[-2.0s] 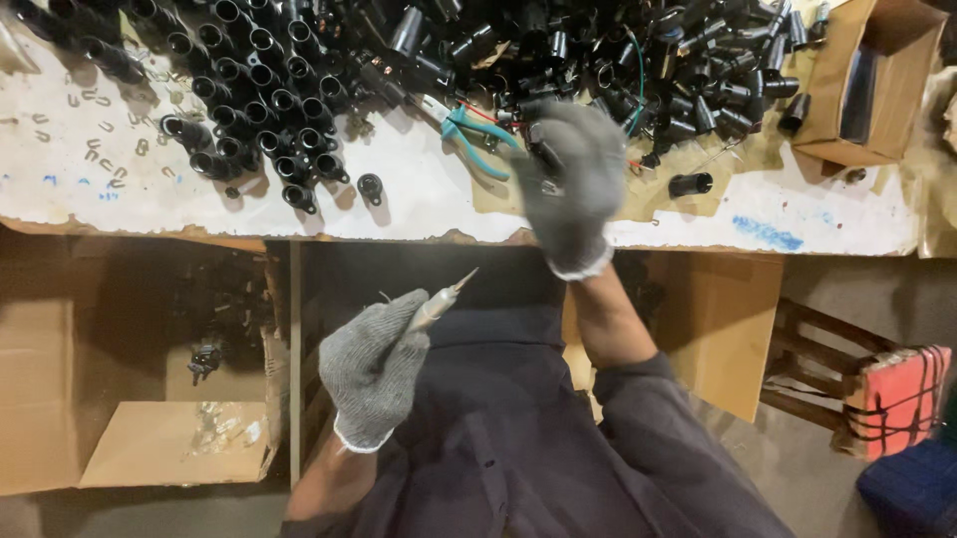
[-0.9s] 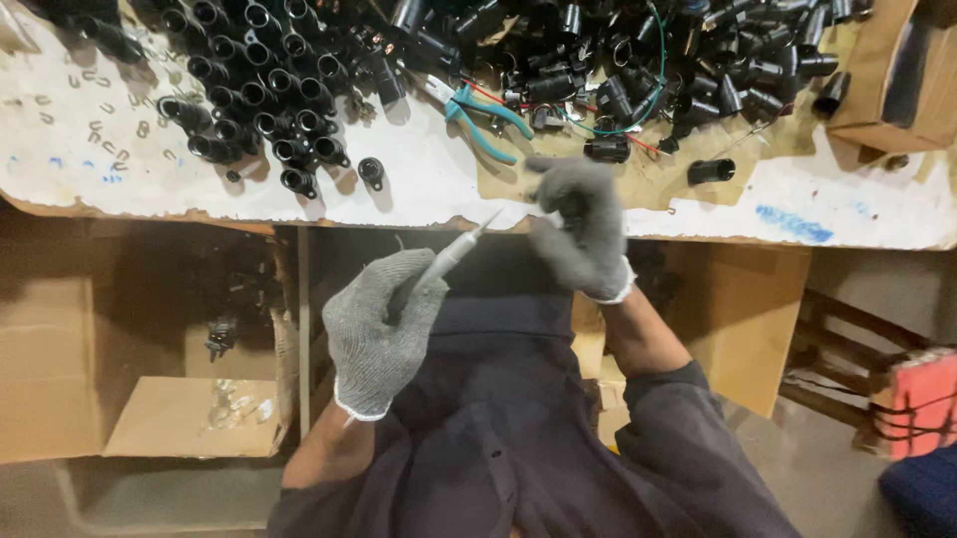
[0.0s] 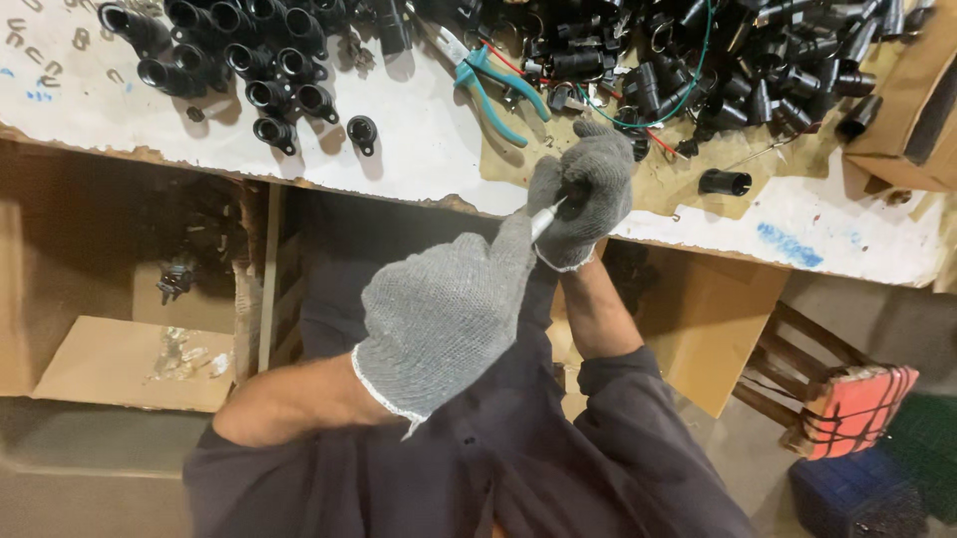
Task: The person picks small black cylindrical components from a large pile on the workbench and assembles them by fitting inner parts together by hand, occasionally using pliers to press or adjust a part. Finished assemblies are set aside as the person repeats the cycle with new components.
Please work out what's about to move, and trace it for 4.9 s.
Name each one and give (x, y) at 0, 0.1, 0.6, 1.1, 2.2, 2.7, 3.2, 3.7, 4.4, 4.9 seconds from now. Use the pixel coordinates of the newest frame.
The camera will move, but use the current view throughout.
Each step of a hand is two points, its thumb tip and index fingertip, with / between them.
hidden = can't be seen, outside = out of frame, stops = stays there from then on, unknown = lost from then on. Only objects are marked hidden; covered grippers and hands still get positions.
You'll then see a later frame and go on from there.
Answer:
grey pointed screwdriver: (535, 227) (538, 224) (542, 219) (543, 217) hidden hidden hidden (523, 116) (523, 114) (523, 71)
short black plastic housing: (574, 197) (574, 195) (574, 196) (572, 196) hidden (569, 196) (563, 165) (704, 169) hidden hidden
left hand: (512, 265)/(518, 211) (503, 273)/(519, 208) (507, 272)/(523, 205) (513, 272)/(521, 210) (551, 223)/(550, 205) (539, 293)/(531, 275) (534, 225)/(529, 196) (511, 148)/(506, 109) (504, 147)/(503, 104) (507, 130)/(514, 60)
right hand: (547, 153)/(567, 169) (550, 149)/(568, 165) (545, 152)/(566, 165) (545, 149)/(570, 160) (539, 158)/(546, 160) (555, 158)/(558, 156) (539, 124)/(561, 117) (789, 148)/(774, 132) (791, 123)/(789, 96) (597, 117)/(618, 118)

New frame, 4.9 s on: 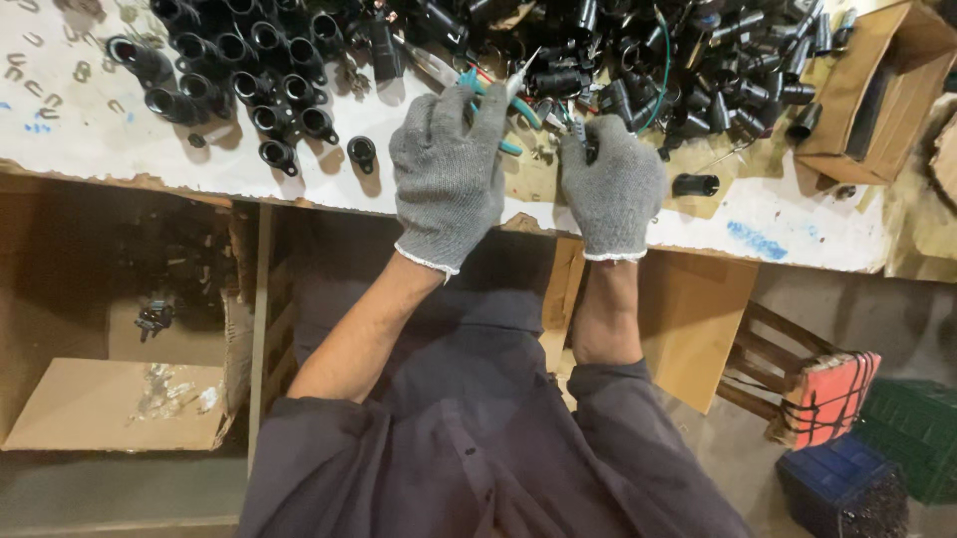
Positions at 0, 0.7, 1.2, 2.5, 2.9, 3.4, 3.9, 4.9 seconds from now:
grey pointed screwdriver: (505, 93) (442, 146) stops
short black plastic housing: hidden (582, 232) (582, 231) hidden hidden hidden hidden (559, 242)
small silver and blue insert: (579, 133) (558, 199) (558, 200) (541, 194) (555, 179) (544, 171) (559, 173) (557, 197)
left hand: (491, 148)/(497, 83) (563, 212)/(559, 180) (550, 210)/(552, 189) (549, 205)/(550, 186) (559, 203)/(546, 182) (556, 192)/(545, 170) (569, 193)/(561, 164) (554, 213)/(546, 188)
right hand: (571, 133)/(591, 133) (557, 204)/(570, 190) (562, 216)/(568, 201) (551, 216)/(561, 207) (563, 195)/(560, 184) (549, 187)/(561, 182) (572, 185)/(566, 174) (537, 217)/(566, 187)

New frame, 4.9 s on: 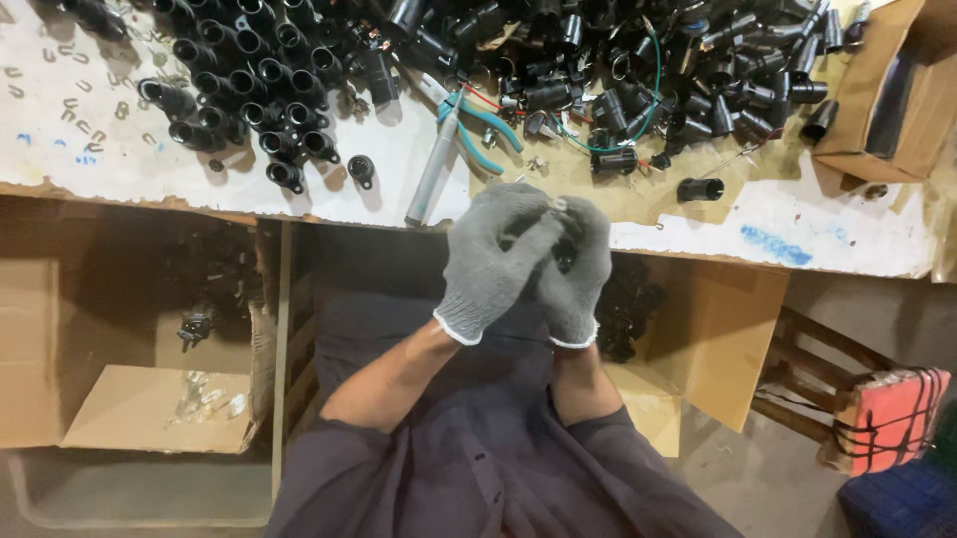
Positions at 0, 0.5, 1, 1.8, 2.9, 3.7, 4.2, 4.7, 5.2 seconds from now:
short black plastic housing: (565, 251) (566, 177) stops
small silver and blue insert: (558, 206) (401, 245) (335, 271) (478, 236) hidden (493, 210) (498, 214) (492, 211) (491, 206)
black flanged cylindrical socket: (360, 170) (360, 170) (364, 167) (496, 218) hidden (508, 207) hidden hidden hidden
left hand: (551, 221)/(543, 197) (412, 259)/(380, 245) (332, 294)/(312, 266) (463, 219)/(460, 198) (494, 203)/(485, 181) (492, 224)/(481, 212) (497, 230)/(487, 218) (484, 220)/(481, 209) (489, 221)/(481, 210)
right hand: (541, 227)/(568, 196) (548, 174)/(562, 157) (367, 171)/(354, 147) (509, 200)/(500, 199) (505, 181)/(506, 185) (513, 170)/(500, 193) (517, 173)/(508, 194) (514, 175)/(502, 196) (485, 189)/(499, 193)

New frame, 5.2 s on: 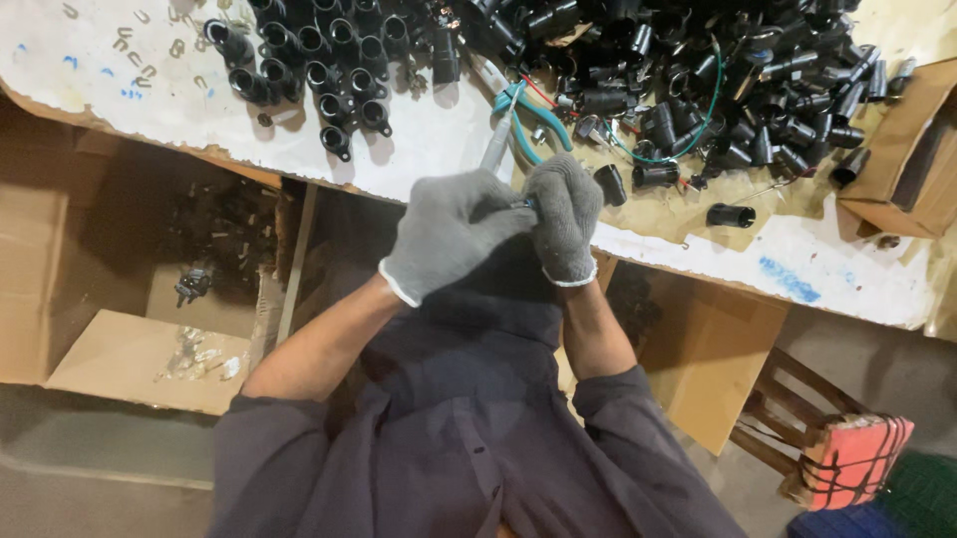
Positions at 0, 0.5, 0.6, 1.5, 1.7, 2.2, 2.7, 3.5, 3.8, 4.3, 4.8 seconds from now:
small silver and blue insert: (528, 203) (516, 205) (512, 198) (516, 213) (529, 215) (526, 204) (533, 199) (501, 184) (484, 177) (455, 126) (451, 127)
left hand: (527, 218)/(519, 207) (504, 216)/(500, 198) (497, 214)/(491, 197) (518, 230)/(497, 223) (515, 225)/(501, 215) (514, 215)/(509, 199) (494, 206)/(495, 209) (476, 202)/(485, 185) (469, 189)/(471, 170) (453, 150)/(440, 140) (444, 151)/(434, 145)
right hand: (524, 186)/(534, 192) (557, 180)/(533, 181) (541, 189)/(526, 186) (521, 205)/(517, 209) (516, 225)/(512, 214) (526, 202)/(513, 199) (528, 214)/(513, 204) (500, 189)/(495, 189) (505, 172)/(497, 165) (489, 156)/(509, 129) (531, 110)/(564, 82)

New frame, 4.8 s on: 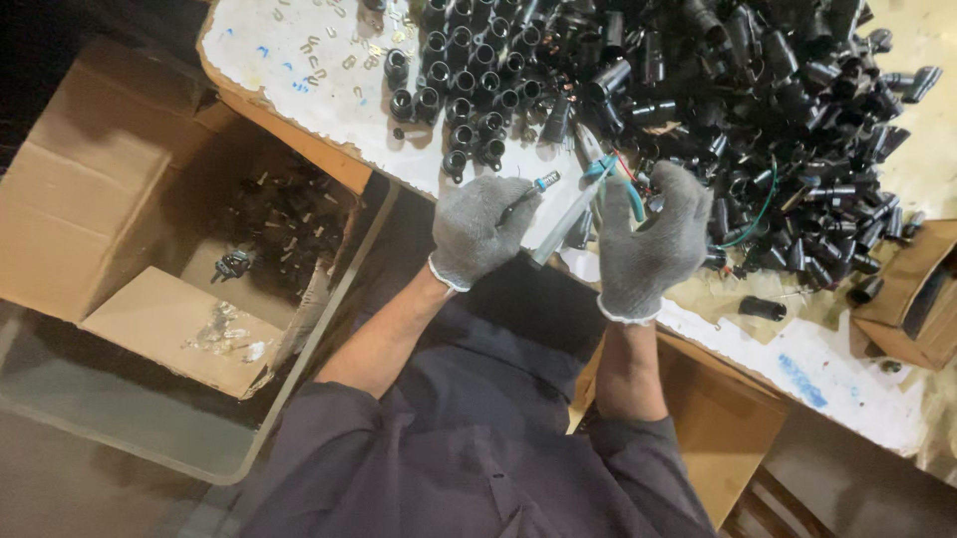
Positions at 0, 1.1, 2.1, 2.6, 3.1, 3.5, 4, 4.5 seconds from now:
small silver and blue insert: (546, 181) (548, 184) (558, 245) (596, 269) (598, 261) (611, 266) (598, 264) (599, 261)
left hand: (533, 199)/(529, 192) (536, 197)/(530, 192) (540, 242)/(534, 244) (589, 251)/(574, 256) (595, 248)/(589, 253) (606, 279)/(611, 264) (601, 273)/(600, 261) (602, 272)/(601, 255)
right hand: (616, 183)/(656, 168) (567, 72)/(591, 55) (661, 236)/(617, 232) (630, 240)/(615, 238) (637, 237)/(618, 240) (638, 230)/(613, 238) stops

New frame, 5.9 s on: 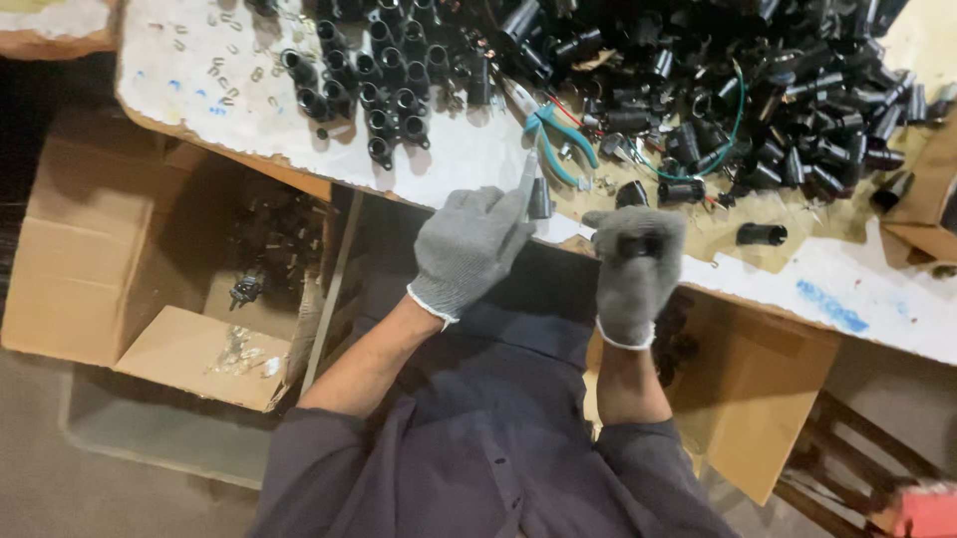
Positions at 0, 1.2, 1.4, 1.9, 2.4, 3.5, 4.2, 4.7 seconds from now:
grey pointed screwdriver: (525, 187) (518, 213) (518, 213) (518, 213) (519, 206) (594, 270) (591, 288) hidden
black cylindrical socket: (640, 245) (586, 258) (587, 261) (591, 256) (614, 234) (604, 250) (598, 252) (602, 257)
small black and copper contact piece: hidden (489, 62) (492, 126) (494, 123) (506, 141) stops
left hand: (523, 225)/(522, 188) (460, 99)/(458, 69) (487, 136)/(483, 103) (488, 138)/(483, 95) (526, 255)/(540, 207) (589, 305)/(599, 274) (580, 334)/(598, 299) (599, 276)/(591, 273)
right hand: (616, 247)/(629, 225) (565, 217)/(574, 232) (567, 221)/(575, 233) (573, 220)/(580, 226) (590, 208)/(598, 209) (581, 216)/(594, 226) (576, 222)/(596, 220) (563, 228)/(587, 226)

